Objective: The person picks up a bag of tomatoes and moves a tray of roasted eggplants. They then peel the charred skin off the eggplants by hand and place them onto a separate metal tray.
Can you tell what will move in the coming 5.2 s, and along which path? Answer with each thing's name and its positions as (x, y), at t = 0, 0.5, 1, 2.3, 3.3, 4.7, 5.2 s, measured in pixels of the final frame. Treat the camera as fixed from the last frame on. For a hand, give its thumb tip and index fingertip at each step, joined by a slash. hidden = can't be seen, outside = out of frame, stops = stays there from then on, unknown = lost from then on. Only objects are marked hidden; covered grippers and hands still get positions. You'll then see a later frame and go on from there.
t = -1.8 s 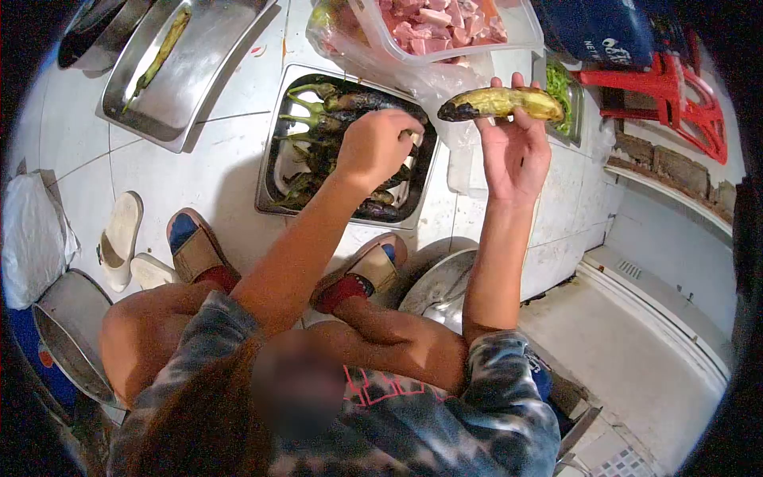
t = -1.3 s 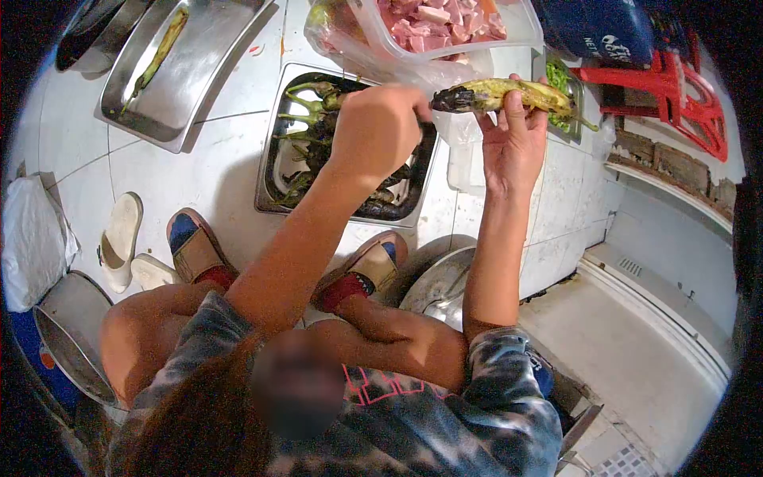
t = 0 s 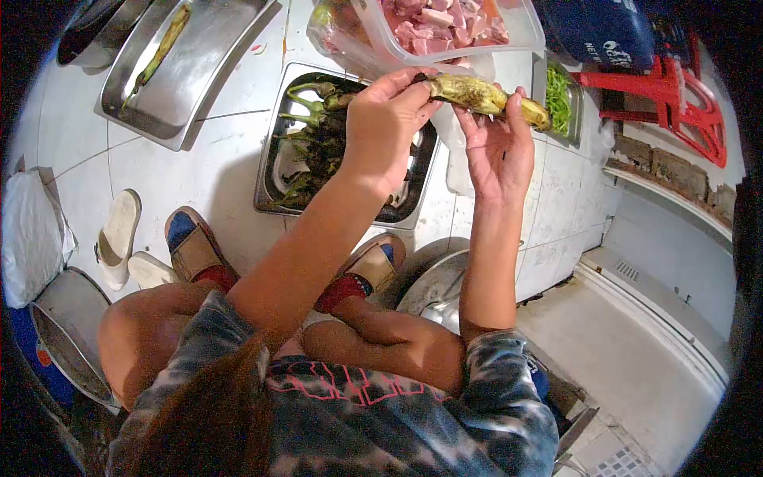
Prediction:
peeled yellowish roasted eggplant: (486, 98) (490, 119) (492, 124) (454, 127) (494, 150) (497, 148) (484, 158)
left hand: (426, 83)/(427, 72) (443, 94)/(450, 84) (459, 100)/(461, 85) (452, 26)/(463, 6) (463, 157)/(457, 139) (431, 141)/(435, 132) (443, 159)/(438, 155)
right hand: (520, 100)/(516, 86) (532, 108)/(514, 83) (489, 114)/(488, 86) (438, 144)/(443, 96) (553, 122)/(532, 138) (570, 126)/(556, 135) (560, 140)/(555, 135)

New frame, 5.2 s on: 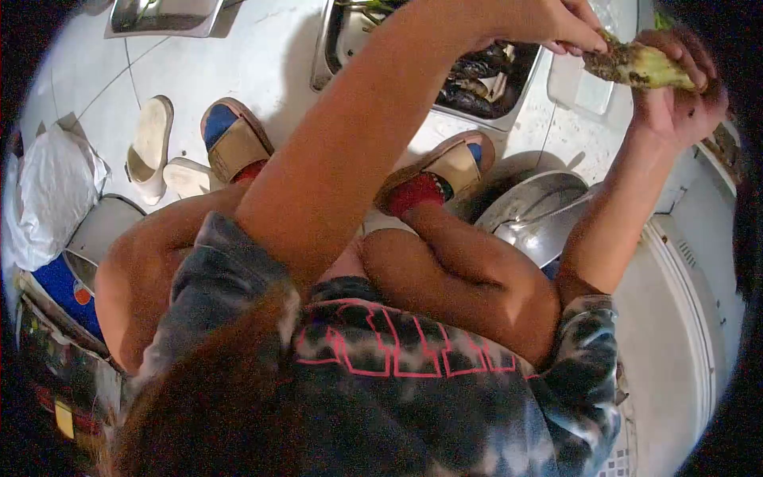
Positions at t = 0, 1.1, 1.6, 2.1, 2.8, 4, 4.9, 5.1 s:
peeled yellowish roasted eggplant: (641, 67) (627, 17) outside outside hidden hidden outside outside
left hand: (600, 43)/(585, 38) (449, 13)/(451, 12) outside outside unknown

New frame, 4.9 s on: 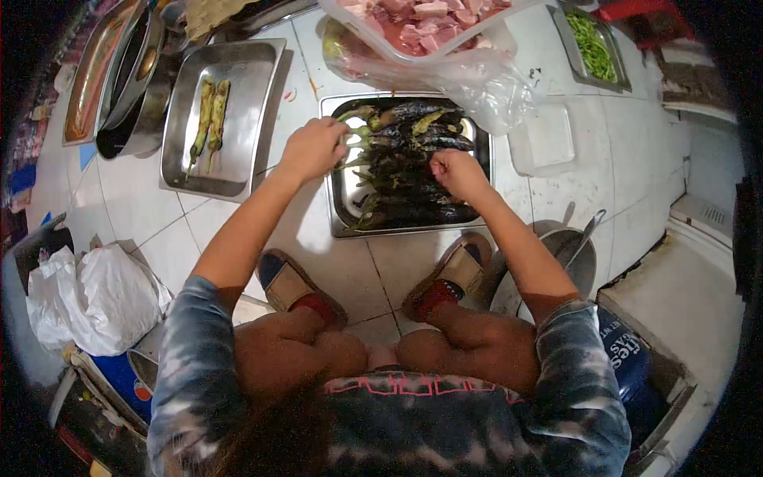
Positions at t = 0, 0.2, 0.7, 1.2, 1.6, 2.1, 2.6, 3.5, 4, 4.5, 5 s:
charred eggplant with curved stem: (403, 114) (403, 114) (413, 109) (384, 125) (370, 135) (356, 149) (373, 143) (373, 137) (366, 131) (390, 113) (428, 116)
left hand: (343, 147)/(345, 131) (364, 132)/(362, 113) (400, 112)/(388, 106) (393, 78)/(380, 97) (374, 107)/(365, 80) (353, 107)/(350, 93) (372, 132)/(366, 99) (358, 116)/(354, 87) (346, 90)/(349, 75) (359, 109)/(341, 75) (413, 148)/(397, 90)
right hand: (440, 173)/(436, 167) (448, 182)/(435, 166) (462, 151)/(457, 139) (426, 146)/(415, 109) (391, 141)/(389, 114) (380, 141)/(380, 130) (393, 128)/(386, 122) (398, 159)/(386, 124) (394, 144)/(399, 128) (400, 133)/(400, 117) (430, 141)/(423, 133)

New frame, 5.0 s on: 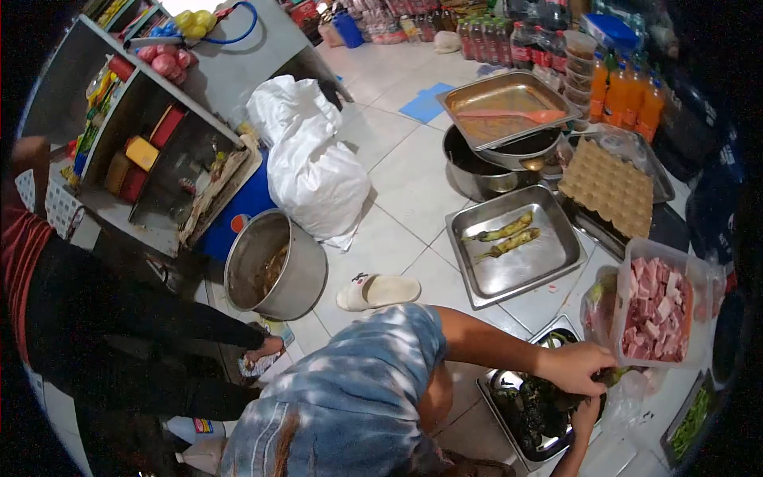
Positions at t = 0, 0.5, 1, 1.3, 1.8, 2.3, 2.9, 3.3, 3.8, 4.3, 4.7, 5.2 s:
charred eggplant with curved stem: (593, 385) (595, 384) (590, 392) (593, 375) (601, 391) (624, 400) (627, 396) (619, 388) (621, 395) (621, 397) (627, 387) (624, 381)
left hand: (595, 394)/(613, 367) (592, 394)/(612, 368) (584, 397)/(601, 374) (588, 384)/(601, 363) (597, 389)/(612, 380) (628, 391)/(635, 387) (612, 394)/(626, 381) (611, 386)/(619, 373) (621, 380)/(622, 373) (614, 373)/(621, 369) (615, 390)/(625, 375) (613, 378)/(620, 366)
right hand: (580, 397)/(581, 390) (573, 405)/(582, 390) (569, 406)/(575, 396) (569, 400)/(575, 399) (589, 401)/(619, 366) (613, 404)/(634, 391) (624, 392)/(629, 395) (620, 384)/(621, 387) (623, 396)/(635, 387) (651, 404)/(658, 389) (640, 396)/(649, 384) (628, 388)/(639, 378)

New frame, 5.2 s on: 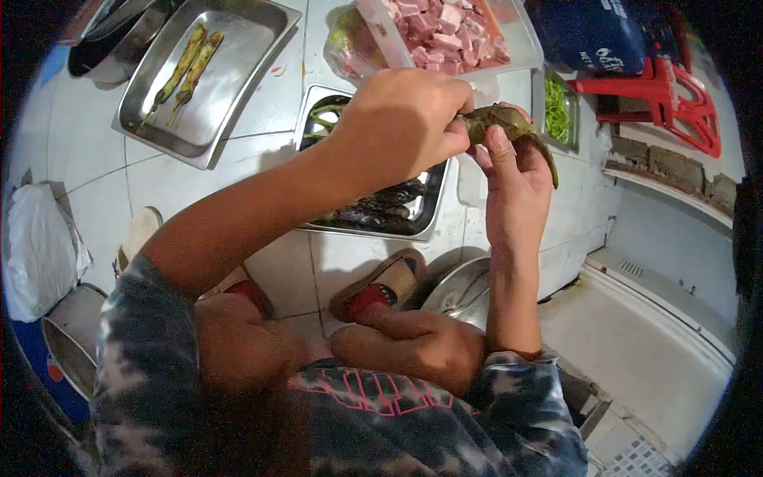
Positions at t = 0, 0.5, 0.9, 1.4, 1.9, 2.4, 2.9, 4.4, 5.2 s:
charred eggplant with curved stem: (479, 124) (479, 129) (475, 129) (512, 129) (535, 137) (543, 157) (526, 141) (505, 138) (511, 123)
left hand: (457, 127)/(455, 106) (457, 127)/(453, 108) (441, 103)/(437, 95) (381, 116)/(373, 109) (338, 136)/(334, 128) (413, 140)/(421, 134) (492, 161)/(496, 123) (483, 133)/(487, 114) (477, 125)/(480, 103)
right hand: (497, 132)/(499, 107) (492, 141)/(496, 111) (523, 147)/(521, 107) (592, 162)/(585, 125) (628, 184)/(622, 149) (637, 195)/(630, 146) (604, 160)/(587, 106) (581, 144)/(551, 100) (528, 133)/(512, 97)

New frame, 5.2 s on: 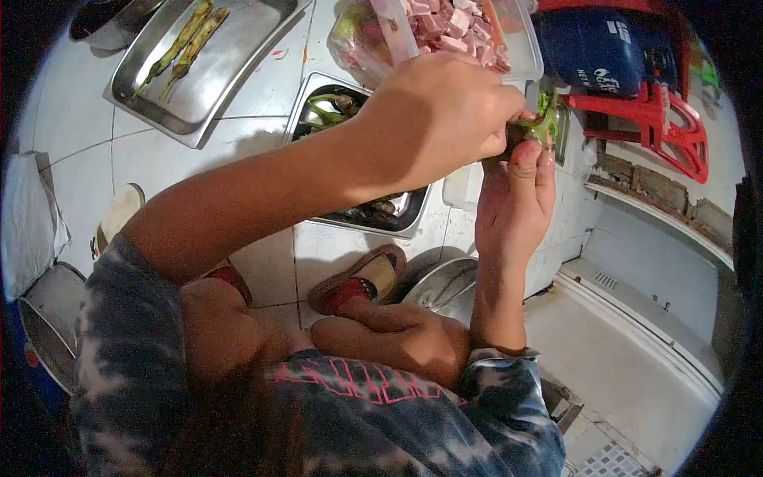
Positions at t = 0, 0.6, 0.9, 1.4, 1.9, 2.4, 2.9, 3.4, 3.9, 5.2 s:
charred eggplant with curved stem: (522, 134) (519, 137) (515, 139) (517, 140) (492, 146) (499, 152) (494, 135) (519, 156) (513, 171) (514, 184)
left hand: (490, 130)/(495, 111) (484, 143)/(493, 112) (483, 144)/(491, 118) (485, 138)/(492, 116) (474, 131)/(470, 117) (487, 128)/(486, 112) (422, 73)/(418, 74) (359, 104)/(353, 103) (421, 117)/(426, 106) (476, 192)/(484, 165)
right hand: (537, 145)/(525, 109) (548, 152)/(530, 114) (533, 147)/(522, 114) (544, 152)/(524, 111) (537, 158)/(511, 112) (518, 142)/(525, 115) (552, 159)/(565, 131) (593, 190)/(606, 155) (555, 192)/(585, 155) (497, 204)/(530, 161)

